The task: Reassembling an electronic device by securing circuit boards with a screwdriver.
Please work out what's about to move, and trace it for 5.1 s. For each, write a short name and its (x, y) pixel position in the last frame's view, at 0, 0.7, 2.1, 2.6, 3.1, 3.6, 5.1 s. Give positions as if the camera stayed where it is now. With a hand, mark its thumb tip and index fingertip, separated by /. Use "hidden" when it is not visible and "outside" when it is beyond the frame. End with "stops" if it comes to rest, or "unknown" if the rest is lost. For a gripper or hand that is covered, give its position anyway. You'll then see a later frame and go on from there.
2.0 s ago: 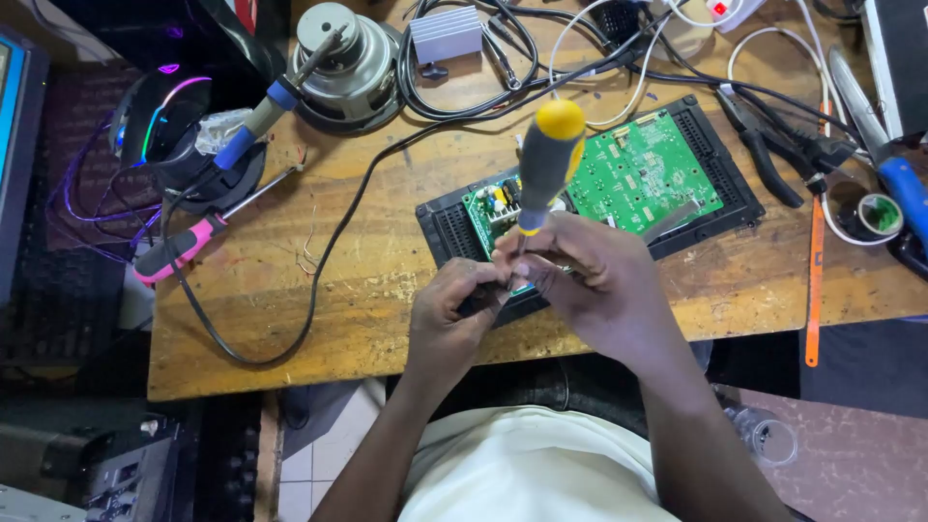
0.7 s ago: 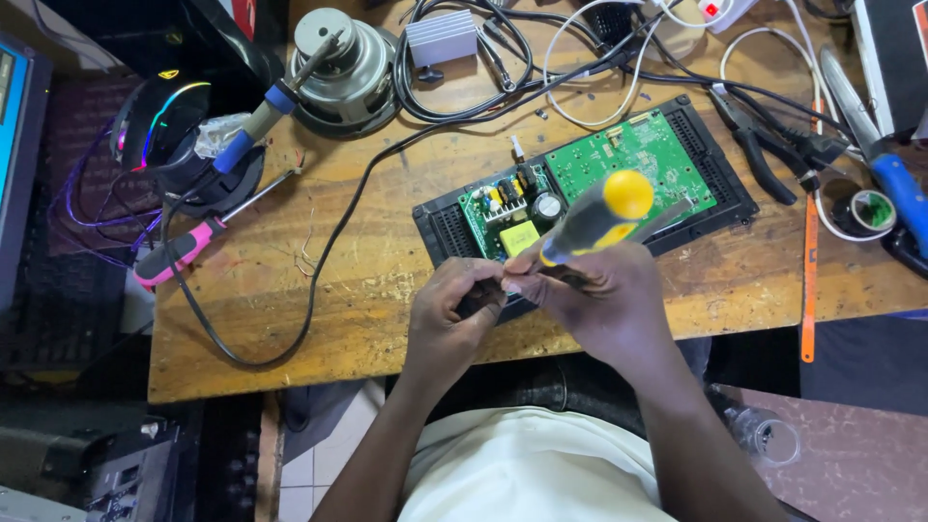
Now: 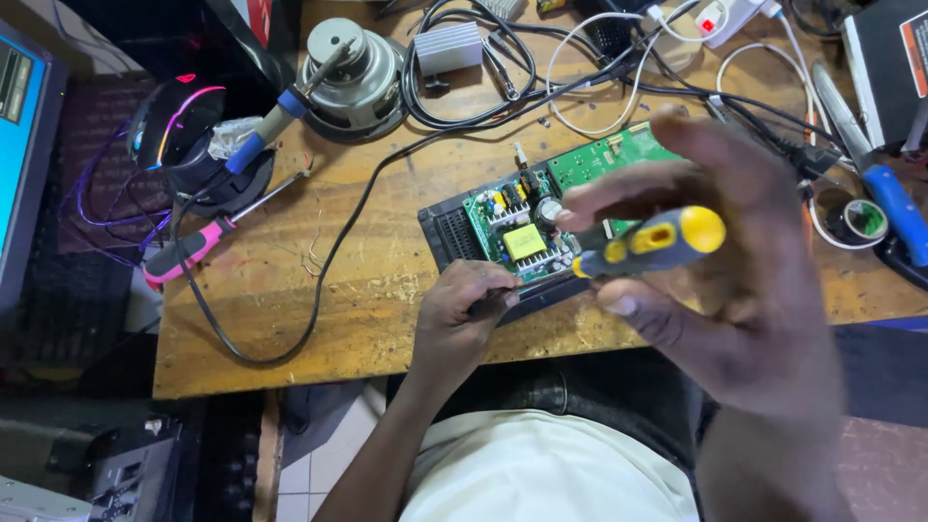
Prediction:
yellow and grey screwdriver: (616, 255) (567, 265) (636, 233) (616, 229) (611, 212) (662, 193) (610, 271)
left hand: (515, 294)/(518, 287) (495, 305)/(515, 288) (511, 300)/(514, 284) (510, 302)/(512, 286) (516, 303)/(515, 285) (519, 296)/(510, 291) (562, 312)/(562, 293)
right hand: (605, 292)/(663, 130) (554, 241)/(656, 254) (670, 251)/(686, 187) (537, 269)/(548, 241) (542, 273)/(547, 253) (609, 235)/(602, 221) (602, 296)/(602, 312)

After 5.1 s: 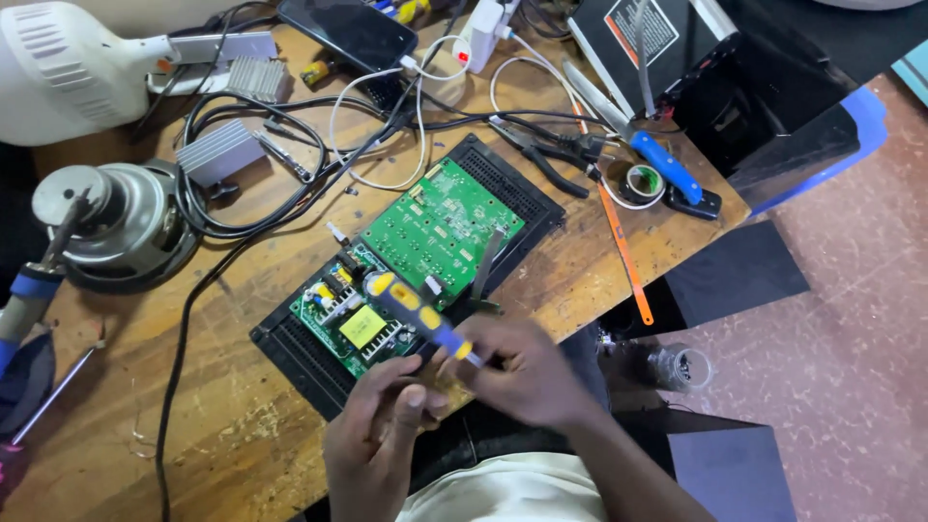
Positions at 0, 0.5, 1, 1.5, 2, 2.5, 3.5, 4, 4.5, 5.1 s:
yellow and grey screwdriver: (442, 334) (560, 201) (564, 199) (568, 194) (552, 202) stops
left hand: (415, 392)/(416, 365) (410, 349)/(390, 318) (405, 352)/(389, 316) (372, 390)/(359, 353) (370, 393)/(353, 351) (370, 384)/(352, 345) (397, 380)/(380, 375) (391, 369)/(390, 325) (421, 351)/(396, 317) (391, 356)/(395, 337)
right hand: (443, 363)/(450, 377) (557, 231)/(566, 225) (563, 226)/(568, 216) (563, 222)/(569, 219) (552, 229)/(558, 212) (555, 229)/(562, 222) stops

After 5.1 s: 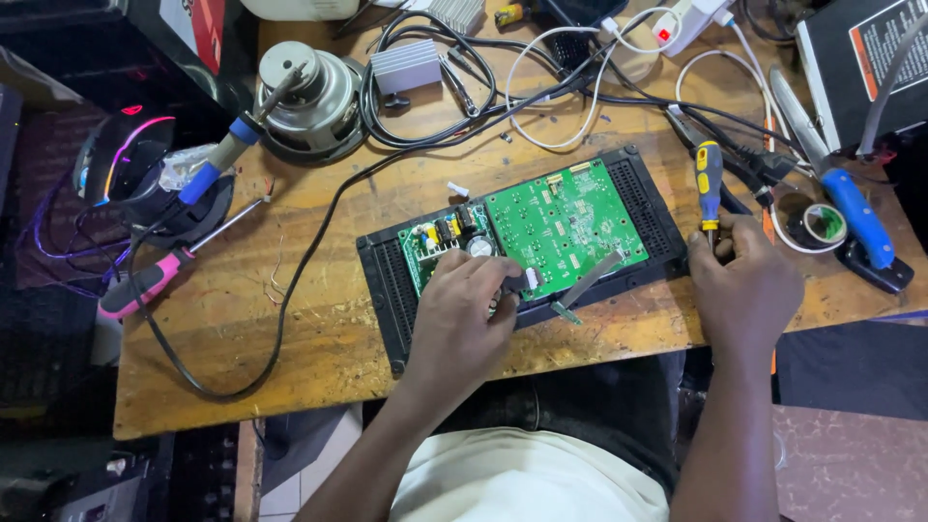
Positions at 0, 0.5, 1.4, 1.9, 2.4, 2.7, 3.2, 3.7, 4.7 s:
left hand: (513, 293)/(522, 278) (513, 294)/(524, 263) (520, 287)/(523, 259) (517, 286)/(523, 268) stops

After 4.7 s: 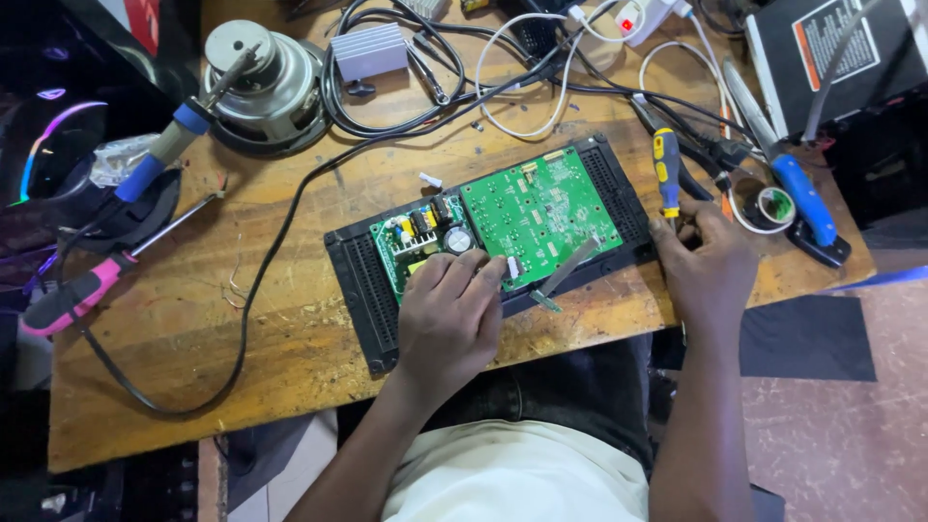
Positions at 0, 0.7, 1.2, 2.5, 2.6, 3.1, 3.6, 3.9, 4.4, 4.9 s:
yellow and grey screwdriver: (670, 200) (738, 204) (757, 64) (647, 32) (647, 33) (651, 5) (655, 17) (649, 12) (688, 21) (693, 181)
left hand: (493, 279)/(506, 262) (492, 281)/(501, 269) (494, 284)/(505, 263) (489, 285)/(508, 267) (487, 289)/(513, 264) (547, 157)/(551, 130) (565, 165)/(573, 150) (562, 147)/(575, 140) (571, 150)/(569, 141) (562, 145)/(556, 141)
right hand: (658, 222)/(672, 219) (719, 214)/(692, 216) (695, 70)/(689, 44) (594, 75)/(622, 90) (604, 72)/(605, 74) (615, 64)/(600, 55) (603, 79)/(609, 59) (607, 80)/(614, 58) (647, 75)/(635, 57) (643, 220)/(620, 207)

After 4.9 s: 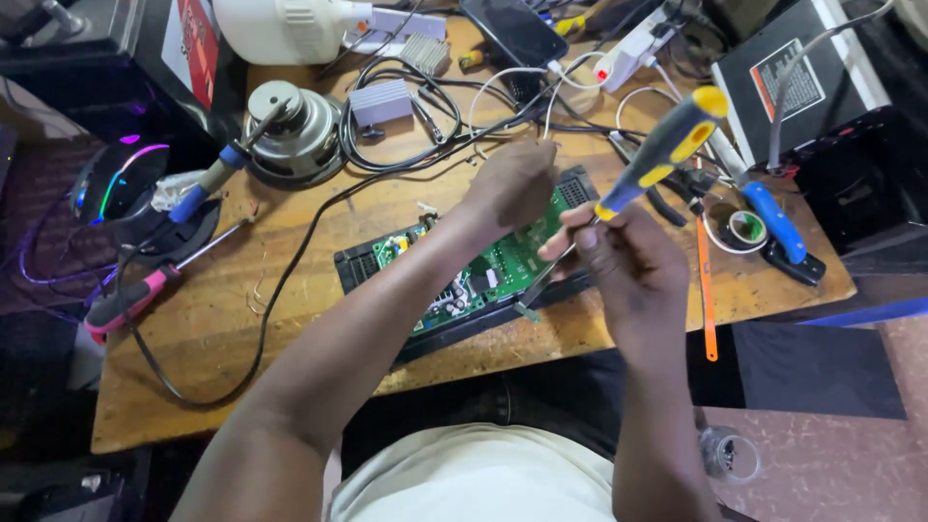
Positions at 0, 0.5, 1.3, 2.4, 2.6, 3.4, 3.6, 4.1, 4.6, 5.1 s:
yellow and grey screwdriver: (624, 193) (578, 198) (579, 194) (530, 214) (535, 212) (530, 198) (539, 207) (543, 210) (537, 200) (542, 183)
left hand: (547, 175)/(542, 172) (405, 193)/(404, 193) (343, 223)/(352, 213) (510, 281)/(510, 276) (512, 285)/(513, 273) (514, 281)/(519, 270) (515, 283)/(520, 270) (479, 294)/(508, 277) (483, 287)/(492, 285) (485, 296)/(495, 282)
right hand: (585, 225)/(569, 217) (544, 236)/(527, 230) (540, 234)/(529, 222) (510, 263)/(544, 214) (516, 243)/(529, 206) (574, 182)/(553, 130) (542, 187)/(573, 146) (588, 185)/(582, 173) (578, 147)/(562, 153) (502, 220)/(506, 199)

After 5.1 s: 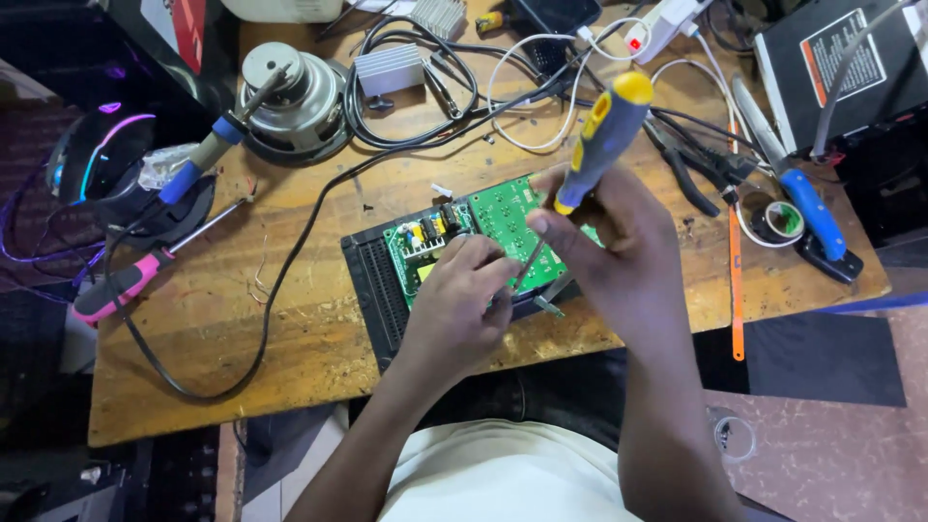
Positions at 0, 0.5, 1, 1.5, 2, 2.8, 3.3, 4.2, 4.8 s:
yellow and grey screwdriver: (583, 174) (594, 204) (562, 195) (575, 197) (579, 197) (669, 211) stops
left hand: (505, 291)/(516, 276) (514, 290)/(514, 283) (506, 292)/(515, 279) (510, 292)/(517, 281) (514, 298)/(513, 286) (522, 287)/(510, 299) (406, 245)/(404, 250) (360, 225)/(362, 219) (391, 208)/(398, 209)
right hand: (535, 214)/(539, 191) (536, 252)/(541, 231) (536, 243)/(525, 239) (541, 250)/(527, 243) (534, 265)/(526, 238) (663, 252)/(679, 223) (603, 226)/(606, 225) (531, 305)/(499, 195) (529, 317)/(458, 205)

